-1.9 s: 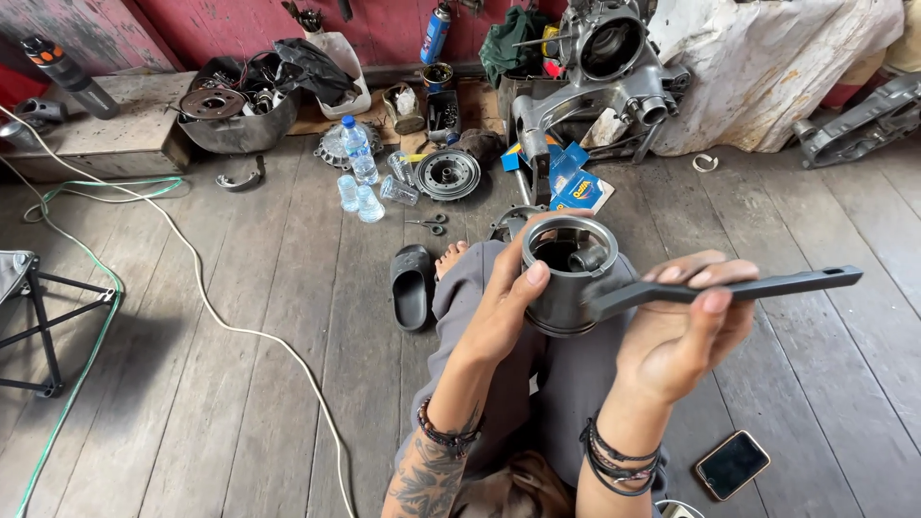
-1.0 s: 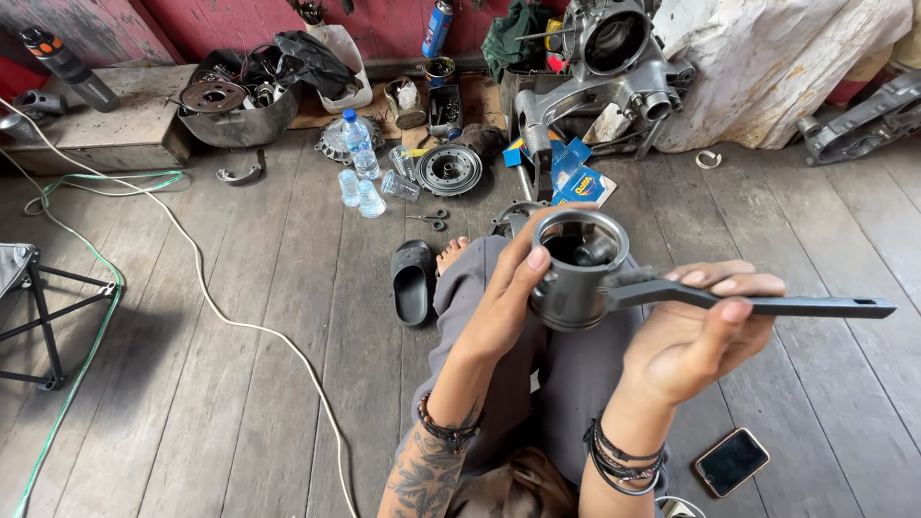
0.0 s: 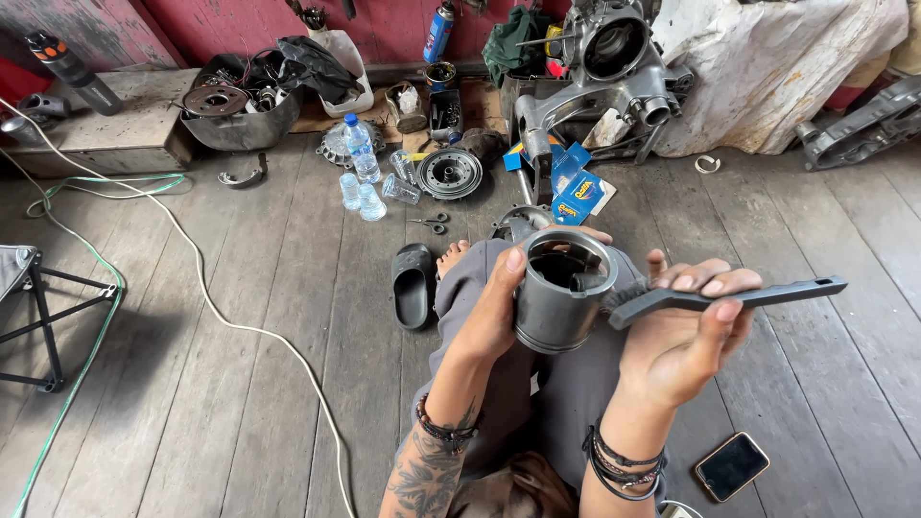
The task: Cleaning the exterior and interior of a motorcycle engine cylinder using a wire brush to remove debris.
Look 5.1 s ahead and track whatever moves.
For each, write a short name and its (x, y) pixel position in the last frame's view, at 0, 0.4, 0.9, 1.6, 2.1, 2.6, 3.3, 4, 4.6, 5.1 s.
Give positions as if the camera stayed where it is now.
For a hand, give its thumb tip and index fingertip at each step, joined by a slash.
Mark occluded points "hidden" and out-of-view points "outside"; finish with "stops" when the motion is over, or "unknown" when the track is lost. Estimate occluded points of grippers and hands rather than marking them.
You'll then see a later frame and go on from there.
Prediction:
silver metal piston: (563, 291) (570, 270) (566, 252) (560, 247) (556, 254) (550, 258) (538, 266) (539, 261) (536, 257) (547, 261)
black wire brush: (722, 301) (727, 308) (704, 319) (689, 316) (734, 313) (685, 316) (646, 315) (669, 313) (721, 306) (695, 312)
left hand: (526, 249)/(589, 238) (532, 243)/(578, 202) (536, 249)/(562, 197) (523, 239)/(555, 196) (515, 244)/(557, 198) (492, 238)/(573, 218) (474, 225)/(577, 225) (478, 222)/(573, 224) (479, 222)/(562, 206) (505, 256)/(554, 213)
right hand: (733, 310)/(712, 303) (714, 312)/(698, 307) (669, 312)/(664, 306) (647, 314)/(642, 313) (691, 309)/(678, 306) (653, 319)/(639, 313) (631, 322)/(616, 313) (646, 313)/(632, 314) (681, 298)/(670, 307) (665, 310)/(656, 314)

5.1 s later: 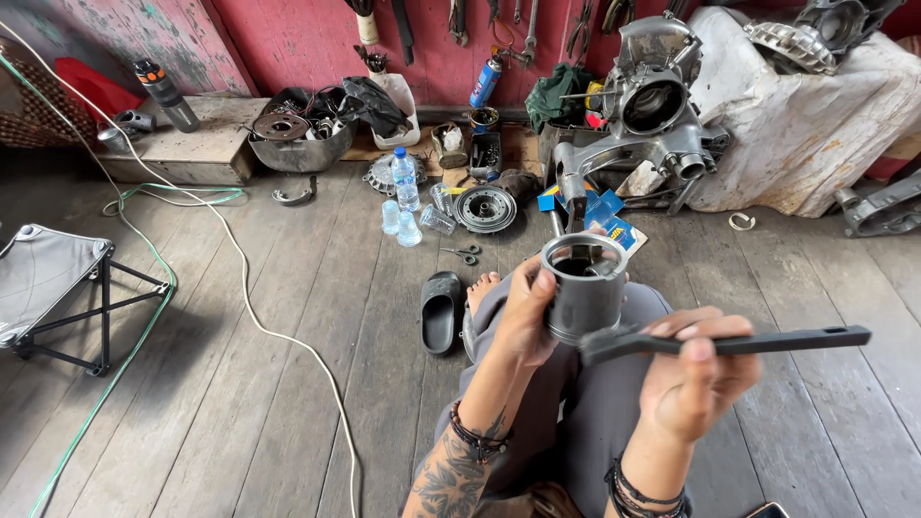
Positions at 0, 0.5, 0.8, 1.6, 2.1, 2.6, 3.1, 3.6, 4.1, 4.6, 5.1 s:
silver metal piston: (584, 288) (578, 287) (582, 285) (584, 284) (579, 281) (580, 280) (579, 280) (575, 286) (574, 283) (570, 295) (566, 298)
black wire brush: (724, 345) (709, 352) (705, 355) (763, 355) (735, 353) (710, 358) (734, 344) (734, 344) (694, 351) (733, 340) (704, 341)
left hand: (548, 279)/(593, 247) (554, 285)/(588, 252) (560, 278)/(588, 246) (559, 278)/(580, 238) (550, 270)/(582, 236) (545, 265)/(583, 232) (546, 263)/(586, 233) (541, 267)/(589, 240) (531, 252)/(590, 233) (516, 251)/(611, 263) (508, 251)/(613, 268)
right hand: (695, 341)/(686, 346) (685, 348)/(674, 347) (676, 350)/(667, 346) (719, 343)/(707, 351) (694, 349)/(686, 351) (670, 351)/(665, 349) (702, 341)/(692, 341) (705, 337)/(694, 340) (669, 347)/(658, 344) (714, 336)/(695, 344) (690, 339)/(675, 347)

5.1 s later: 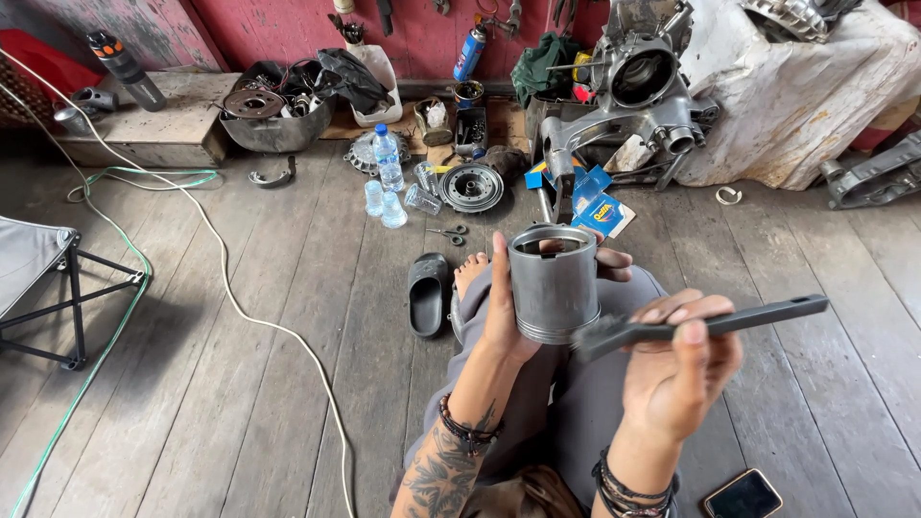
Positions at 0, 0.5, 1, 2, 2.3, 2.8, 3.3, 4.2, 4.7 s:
silver metal piston: (555, 283) (545, 283) (549, 281) (570, 269) (571, 269) (567, 278) (573, 281) (569, 281) (563, 281)
black wire brush: (699, 327) (702, 329) (691, 337) (727, 337) (716, 340) (734, 322) (733, 328) (690, 342) (728, 328)
left hand: (494, 235)/(604, 251) (486, 233)/(596, 240) (485, 232)/(596, 241) (515, 238)/(599, 236) (519, 242)/(598, 236) (518, 251)/(595, 239) (529, 263)/(592, 236) (523, 267)/(582, 235) (516, 264)/(581, 233)
right hand: (686, 325)/(668, 333) (686, 327)/(670, 334) (677, 335)/(661, 338) (698, 332)/(688, 336) (690, 335)/(682, 333) (718, 319)/(704, 318) (713, 326)/(700, 330) (670, 343)/(657, 338) (710, 323)/(702, 320)

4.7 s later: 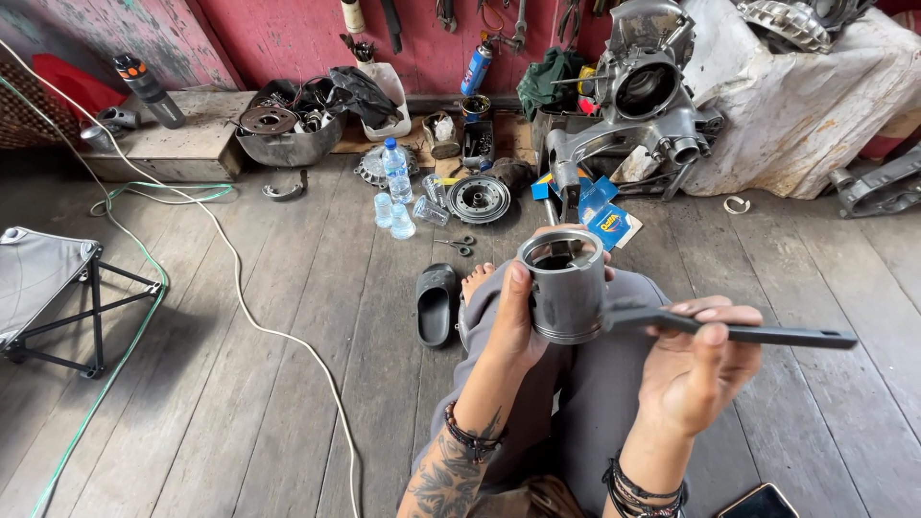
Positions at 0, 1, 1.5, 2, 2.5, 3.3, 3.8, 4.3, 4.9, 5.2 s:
silver metal piston: (566, 286) (581, 282) (590, 287) (592, 288) (589, 288) (592, 287) (591, 287) (585, 288) stops
black wire brush: (728, 332) (699, 347) (729, 341) (735, 348) (728, 347) (719, 352) (709, 349) (729, 345) (731, 340) (725, 338)
left hand: (519, 270)/(582, 240) (562, 297)/(578, 233) (585, 306)/(584, 244) (586, 303)/(586, 250) (583, 299)/(581, 247) (584, 301)/(584, 245) (584, 300)/(585, 244) (574, 298)/(583, 242) stops
right hand: (710, 328)/(703, 325) (670, 348)/(660, 343) (711, 344)/(699, 334) (708, 345)/(698, 342) (709, 350)/(697, 337) (690, 353)/(674, 347) (685, 352)/(671, 342) (704, 346)/(686, 338) (715, 339)/(697, 333) (710, 338)/(694, 332)

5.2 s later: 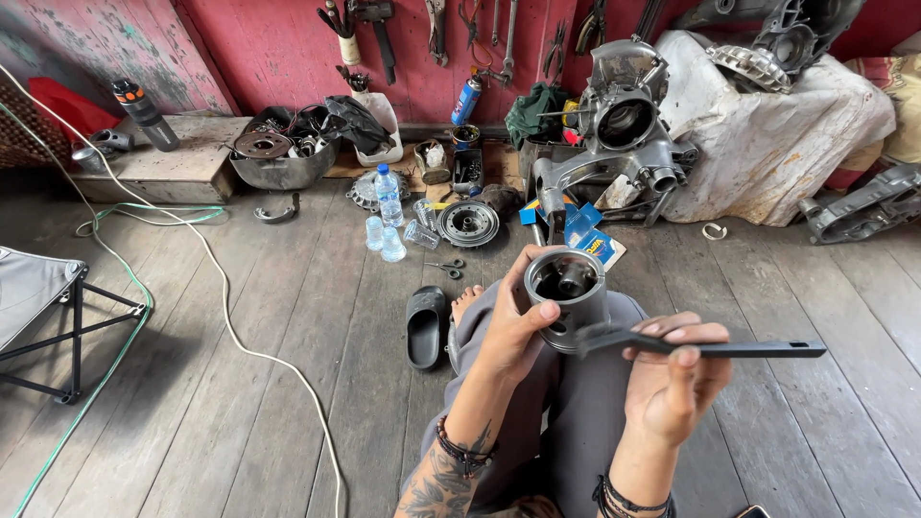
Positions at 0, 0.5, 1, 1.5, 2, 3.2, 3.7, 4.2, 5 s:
silver metal piston: (567, 301) (565, 300) (564, 297) (561, 296) (560, 295) (554, 294) (554, 290) (552, 286) (559, 275)
black wire brush: (701, 350) (705, 347) (687, 353) (703, 343) (693, 353) (679, 356) (679, 352) (698, 345) (684, 348)
left hand: (555, 309)/(564, 260) (549, 305)/(563, 260) (544, 300)/(560, 254) (540, 296)/(557, 251) (536, 293)/(559, 250) (519, 282)/(555, 247) (516, 281)/(553, 248) (507, 264)/(543, 224) (548, 266)/(572, 254)
right hand: (687, 350)/(673, 345) (687, 347)/(670, 344) (668, 355)/(653, 349) (687, 346)/(673, 340) (667, 356)/(652, 351) (654, 357)/(642, 354) (660, 356)/(646, 348) (676, 349)/(666, 342) (648, 350)/(640, 343)

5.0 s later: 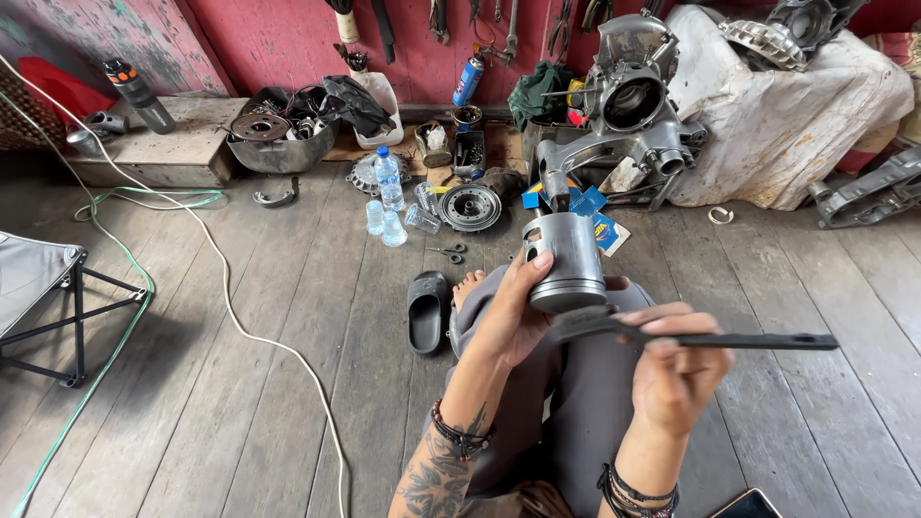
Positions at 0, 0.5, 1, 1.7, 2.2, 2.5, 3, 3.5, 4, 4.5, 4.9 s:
silver metal piston: (564, 263) (560, 268) (572, 268) (561, 286) stops
black wire brush: (694, 340) (684, 345) (710, 345) (690, 348) (719, 339) (694, 345) (711, 344) (688, 356) (677, 353) (696, 346) (702, 346)
left hand: (553, 254)/(578, 241) (538, 245)/(591, 245) (547, 254)/(584, 234) (533, 274)/(577, 242) (529, 267)/(575, 240) (531, 265)/(575, 239) (533, 269)/(576, 240) (535, 267)/(578, 239) (541, 269)/(576, 236) stops
right hand: (656, 341)/(648, 333) (647, 348)/(637, 341) (686, 348)/(675, 336) (675, 354)/(660, 346) (702, 343)/(689, 338) (677, 351)/(664, 339) (692, 346)/(679, 341) (662, 359)/(651, 352) (657, 359)/(647, 349) (684, 352)/(672, 340) (691, 349)/(678, 340)

